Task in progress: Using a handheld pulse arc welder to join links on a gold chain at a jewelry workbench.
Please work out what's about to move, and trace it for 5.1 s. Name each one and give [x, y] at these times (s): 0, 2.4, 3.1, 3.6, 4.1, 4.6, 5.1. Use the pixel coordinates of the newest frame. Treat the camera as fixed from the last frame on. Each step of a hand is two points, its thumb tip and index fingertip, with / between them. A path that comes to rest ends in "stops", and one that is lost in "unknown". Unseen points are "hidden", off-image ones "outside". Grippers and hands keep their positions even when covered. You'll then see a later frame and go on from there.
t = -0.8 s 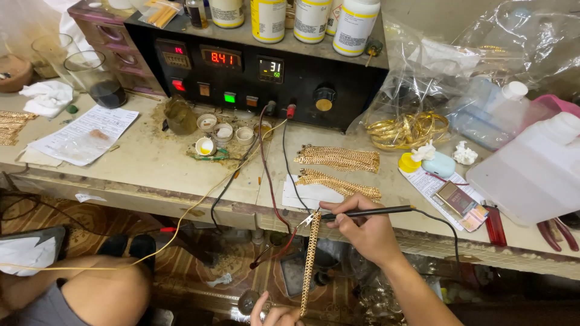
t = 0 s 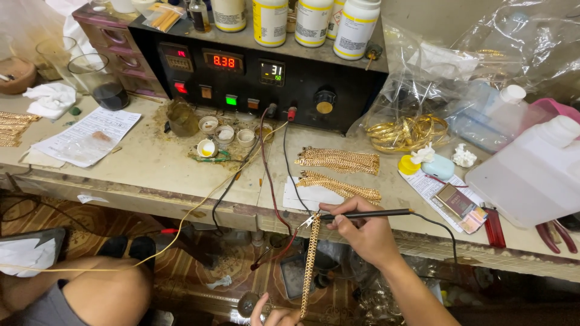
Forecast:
black corded pen probe: [368, 214] [450, 182] [326, 246] [319, 315] [464, 256] [339, 224] [342, 217]
gold link chain bracelet: [310, 264] [306, 266] [308, 277] [310, 260] [301, 262] [271, 234] [282, 202]
small crumpled white tissue: [422, 155] [428, 159] [309, 228] [298, 301] [433, 216] [433, 187] [433, 187]
left hand: [299, 317]/[305, 319] [297, 323]/[304, 319] [297, 324]/outside [299, 325]/[306, 314] [294, 325]/[298, 310] [235, 264]/[250, 260] [231, 194]/[250, 190]
right hand: [334, 218]/[335, 219] [431, 168]/[433, 156] [321, 246]/[307, 230] outside/[292, 307] [442, 233]/[445, 224] [315, 223]/[314, 216] [324, 209]/[321, 208]

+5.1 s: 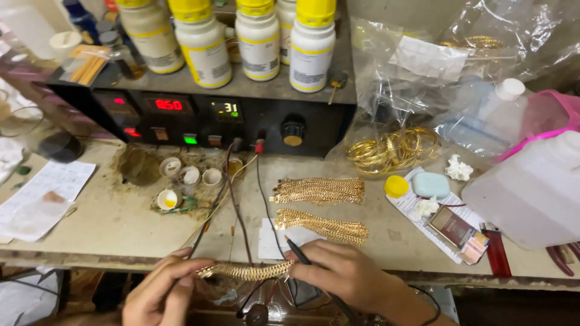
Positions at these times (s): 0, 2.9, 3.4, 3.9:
black corded pen probe: [319, 279] [400, 258] [407, 234] [449, 274]
gold link chain bracelet: hidden hidden [350, 233] [373, 248]
right hand: [298, 270]/[294, 270] [382, 246]/[372, 243] [374, 212]/[376, 209] [397, 235]/[393, 238]

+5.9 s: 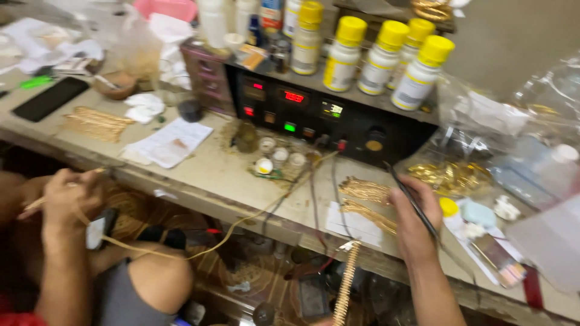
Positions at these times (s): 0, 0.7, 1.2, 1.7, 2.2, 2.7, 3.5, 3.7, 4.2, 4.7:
black corded pen probe: [413, 204] [271, 142] [336, 152] [403, 318] outside outside stops
gold link chain bracelet: [346, 283] [353, 281] [345, 282] [338, 283] [350, 290] [355, 290] stops
left hand: [109, 187]/[114, 192] [76, 171]/[82, 179] [81, 170]/[80, 175] [297, 311]/[298, 304] outside outside stops
right hand: [398, 191]/[402, 180] [258, 152]/[264, 157] [316, 152]/[308, 147] [370, 310]/[366, 311] outside outside outside outside outside outside

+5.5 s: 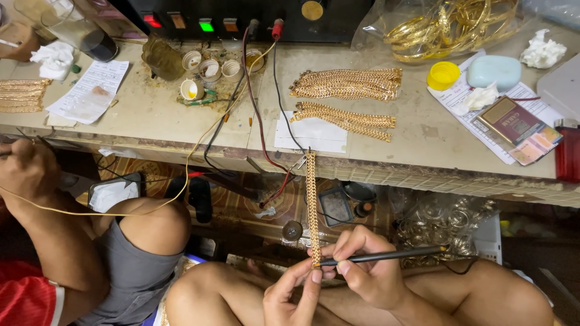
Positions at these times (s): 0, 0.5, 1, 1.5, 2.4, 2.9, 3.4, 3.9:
black corded pen probe: [384, 255] [387, 253] [385, 246] [385, 247] [385, 248] [386, 243] stops
left hand: [320, 272]/[322, 256] [320, 272]/[323, 257] [319, 271]/[318, 248] [321, 272]/[319, 248] [322, 272]/[319, 248] [323, 271]/[320, 245] stops
right hand: [340, 262]/[341, 259] [343, 258]/[345, 255] [341, 249]/[343, 247] [342, 251]/[343, 248] [340, 252]/[342, 250] [343, 245]/[346, 245] stops

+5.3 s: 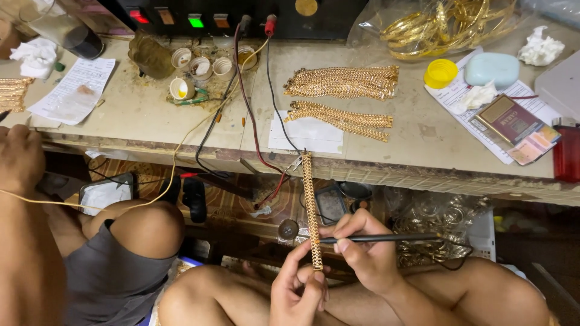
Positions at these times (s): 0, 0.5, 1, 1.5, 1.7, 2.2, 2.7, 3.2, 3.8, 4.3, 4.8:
black corded pen probe: [379, 238] [379, 239] [378, 238] [378, 238] [378, 239] [375, 240] [374, 224] [376, 225] [379, 226] stops
left hand: [321, 274]/[316, 238] [321, 274]/[315, 238] [321, 272]/[316, 240] [322, 273]/[315, 239] [321, 271]/[314, 239] [320, 271]/[312, 239] [320, 270]/[305, 229] stops
right hand: [338, 240]/[341, 240] [339, 241]/[340, 240] [338, 239]/[340, 240] [338, 240]/[340, 240] [338, 240]/[338, 241] [339, 240]/[339, 241] [337, 228]/[336, 228] [335, 231]/[335, 229] stops

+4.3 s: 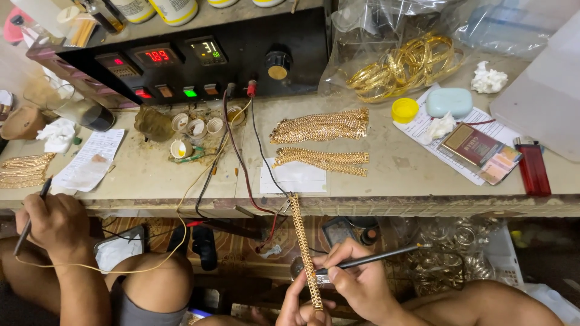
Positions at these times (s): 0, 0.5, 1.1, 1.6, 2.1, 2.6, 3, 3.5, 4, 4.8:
right hand: [329, 268]/[330, 266] [329, 270]/[329, 267] [328, 269]/[328, 268] [333, 259]/[332, 260] [327, 262]/[328, 260] [329, 261]/[329, 261] [329, 261]/[330, 261] [328, 261]/[329, 263] [328, 262]/[328, 262] [326, 255]/[326, 257]

